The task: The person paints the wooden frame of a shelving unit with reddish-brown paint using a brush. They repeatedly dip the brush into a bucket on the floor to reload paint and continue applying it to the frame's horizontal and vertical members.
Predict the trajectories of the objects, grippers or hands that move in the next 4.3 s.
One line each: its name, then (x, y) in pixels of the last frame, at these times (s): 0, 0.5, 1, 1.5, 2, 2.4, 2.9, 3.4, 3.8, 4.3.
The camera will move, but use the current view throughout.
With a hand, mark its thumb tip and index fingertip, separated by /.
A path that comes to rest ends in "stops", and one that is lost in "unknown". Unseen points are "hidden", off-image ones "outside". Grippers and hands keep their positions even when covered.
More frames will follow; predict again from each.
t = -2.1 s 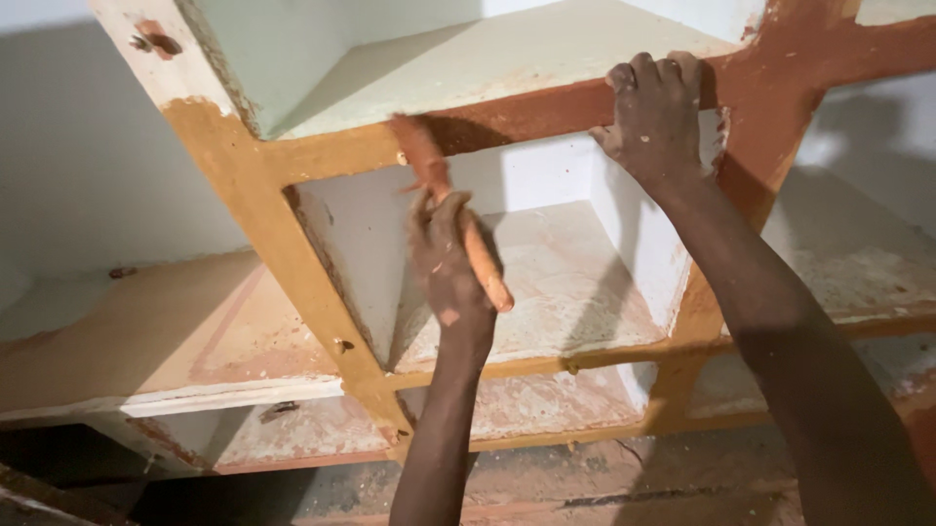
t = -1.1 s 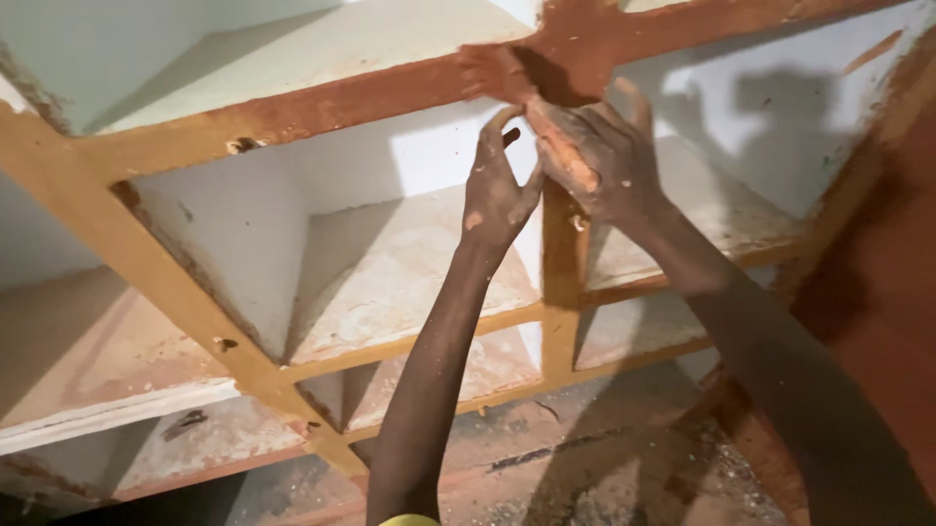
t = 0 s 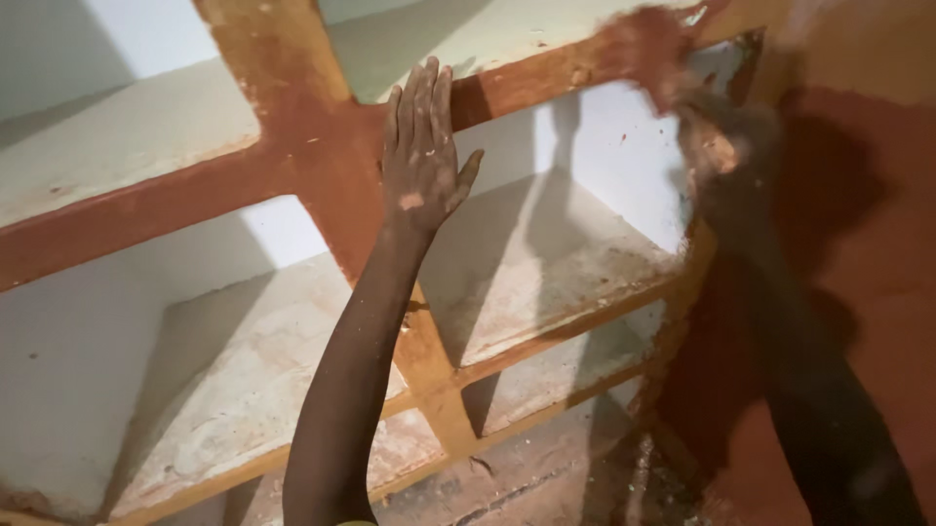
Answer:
wide paintbrush with orange handle: (682, 96) (683, 132) (813, 80) (783, 12) (794, 111) (762, 72) (823, 22) (877, 18) (758, 101) (848, 72)
left hand: (485, 150)/(442, 71) (581, 124)/(559, 54) (581, 125)/(570, 55) (571, 118)/(572, 57) (566, 124)/(570, 58) (565, 123)/(568, 56) (567, 129)/(568, 56) (567, 132)/(566, 54) (569, 127)/(570, 51) (566, 136)/(567, 59)
right hand: (659, 175)/(662, 156) (723, 159)/(720, 142) (807, 113)/(819, 93) (788, 53)/(799, 32) (810, 141)/(812, 126) (761, 125)/(755, 108) (820, 74)/(807, 53) (869, 73)/(873, 48) (794, 127)/(792, 112) (921, 82)/(887, 71)

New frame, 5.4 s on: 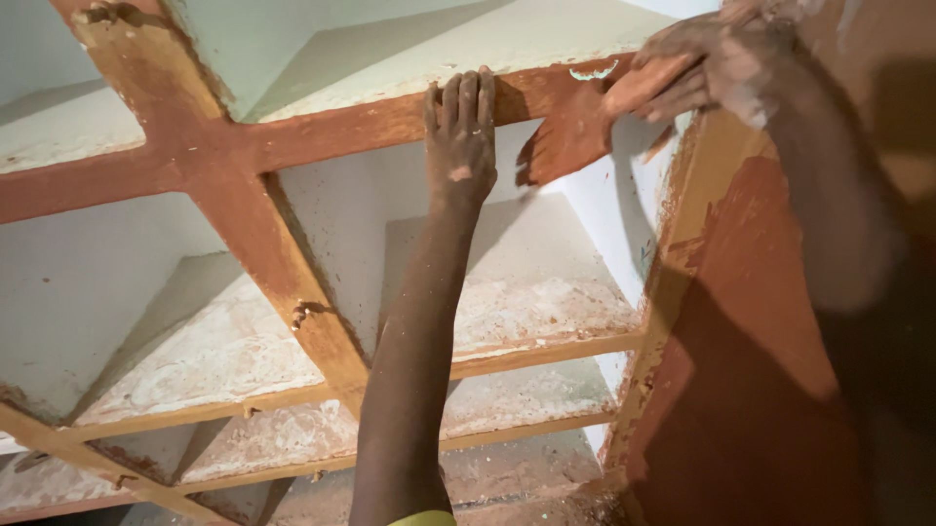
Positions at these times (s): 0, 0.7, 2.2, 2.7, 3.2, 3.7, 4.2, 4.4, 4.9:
wide paintbrush with orange handle: (622, 96) (729, 101) (665, 145) (678, 129) (503, 150) (542, 158) (489, 156) (490, 160) (395, 165)
left hand: (477, 135)/(481, 69) (477, 138)/(482, 68) (484, 144)/(488, 69) (446, 135)/(460, 64) (366, 144)/(341, 74) (370, 158)/(334, 73) (296, 161)/(285, 99) stops
right hand: (702, 2)/(654, 50) (694, 197)/(712, 156) (645, 188)/(657, 162) (673, 162)/(684, 151) (533, 186)/(529, 167) (508, 210)/(507, 187) (496, 199)/(491, 186) (473, 195)/(471, 175) (453, 226)/(443, 192)

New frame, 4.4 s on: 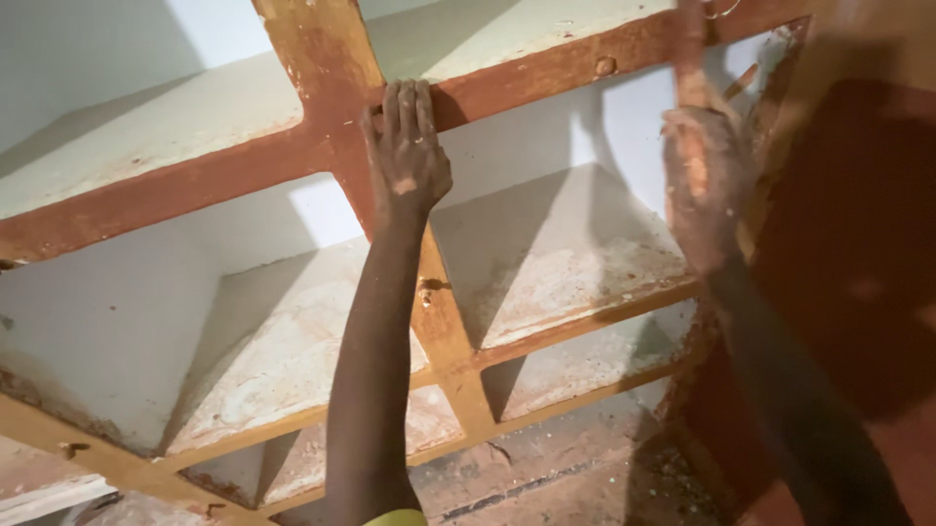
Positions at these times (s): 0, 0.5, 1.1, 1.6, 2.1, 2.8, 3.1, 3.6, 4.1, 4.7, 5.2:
wide paintbrush with orange handle: (692, 91) (610, 105) (567, 137) (642, 116) (642, 108) (674, 108) (795, 78) (855, 46) (884, 46) (891, 128) (876, 102)
left hand: (423, 140)/(414, 76) (423, 146)/(418, 74) (427, 145)/(425, 75) (431, 154)/(422, 77) (430, 158)/(421, 79) (427, 142)/(413, 79) (452, 145)/(442, 81) (574, 109)/(592, 25) (629, 93)/(639, 5) (641, 90)/(637, 1) (699, 201)/(698, 147)
right hand: (664, 131)/(672, 108) (685, 152)/(671, 121) (597, 172)/(597, 152) (623, 161)/(631, 135) (645, 146)/(653, 116) (688, 131)/(690, 106) (755, 103)/(764, 73) (821, 115)/(829, 87) (923, 74)/(927, 46) (884, 154)/(882, 129) (851, 150)/(869, 133)

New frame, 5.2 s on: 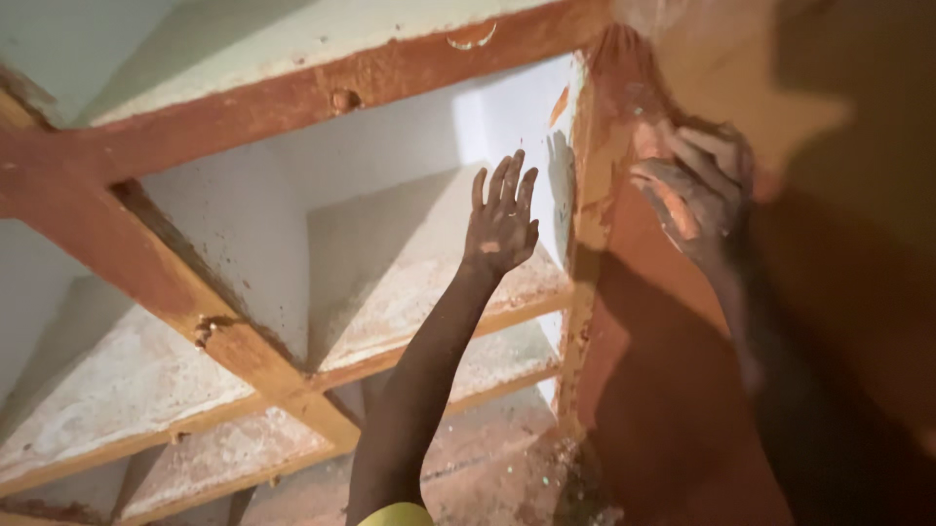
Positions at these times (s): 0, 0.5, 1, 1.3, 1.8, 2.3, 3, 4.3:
wide paintbrush with orange handle: (649, 140) (658, 349) outside outside outside outside outside (260, 143)
left hand: (535, 223)/(529, 169) (596, 334)/(579, 301) outside outside outside outside outside (292, 169)/(349, 177)
right hand: (635, 186)/(642, 172) (679, 379)/(684, 366) outside outside outside outside outside (284, 200)/(281, 152)

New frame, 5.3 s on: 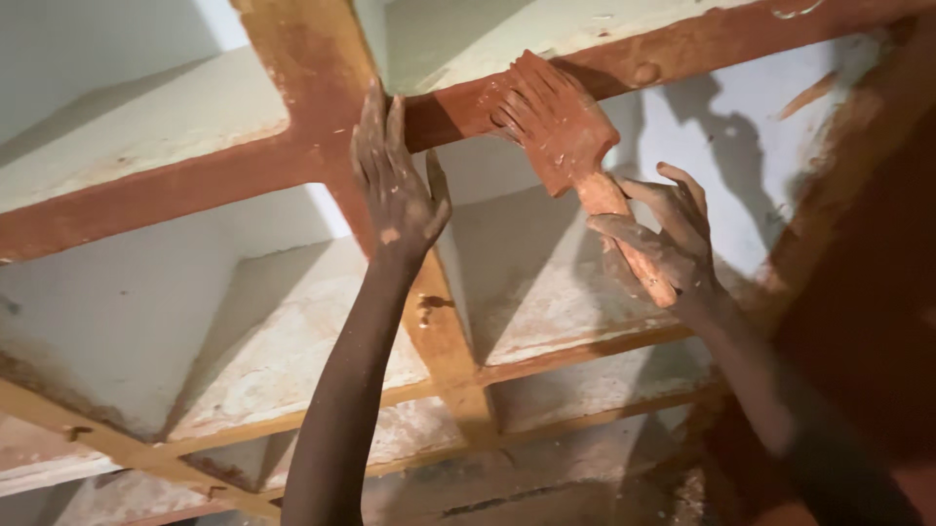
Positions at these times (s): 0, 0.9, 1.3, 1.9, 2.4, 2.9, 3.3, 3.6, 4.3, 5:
wide paintbrush with orange handle: (594, 187) outside (807, 127) outside outside outside outside outside (864, 280) (868, 302)
left hand: (424, 149)/(394, 96) (584, 136)/(566, 59) (626, 112)/(630, 21) (694, 118)/(705, 38) (787, 146)/(805, 106) (772, 168)/(779, 126) (762, 174)/(767, 135) (784, 186)/(783, 132) (744, 229)/(734, 196) (721, 246)/(706, 217)
right hand: (607, 236)/(598, 214) (929, 161)/outside (822, 187)/(839, 160) outside outside/(935, 208) outside (928, 200)/(933, 180) outside (872, 285)/(865, 265) (908, 238)/(900, 221)

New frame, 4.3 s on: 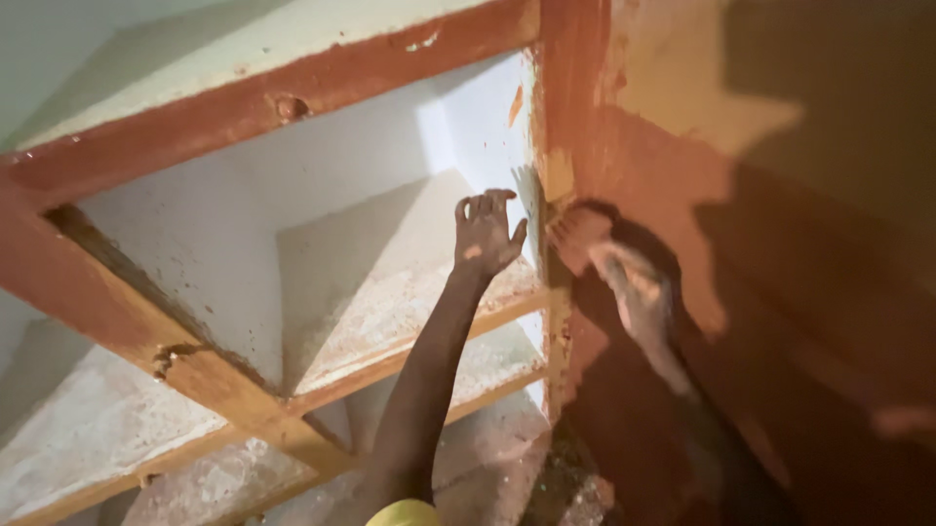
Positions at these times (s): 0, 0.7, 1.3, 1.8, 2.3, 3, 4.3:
wide paintbrush with orange handle: (603, 254) (596, 272) (614, 176) (593, 284) (605, 238) (621, 253) (631, 195)
left hand: (522, 221)/(510, 194) (513, 239)/(497, 214) (523, 261)/(507, 240) (523, 276)/(508, 269) (513, 278)/(518, 273) (514, 282)/(521, 281) (529, 250)/(537, 251)
right hand: (607, 257)/(603, 241) (610, 217)/(608, 203) (620, 203)/(617, 192) (601, 269)/(598, 259) (610, 251)/(606, 241) (629, 252)/(622, 242) (639, 229)/(634, 216)

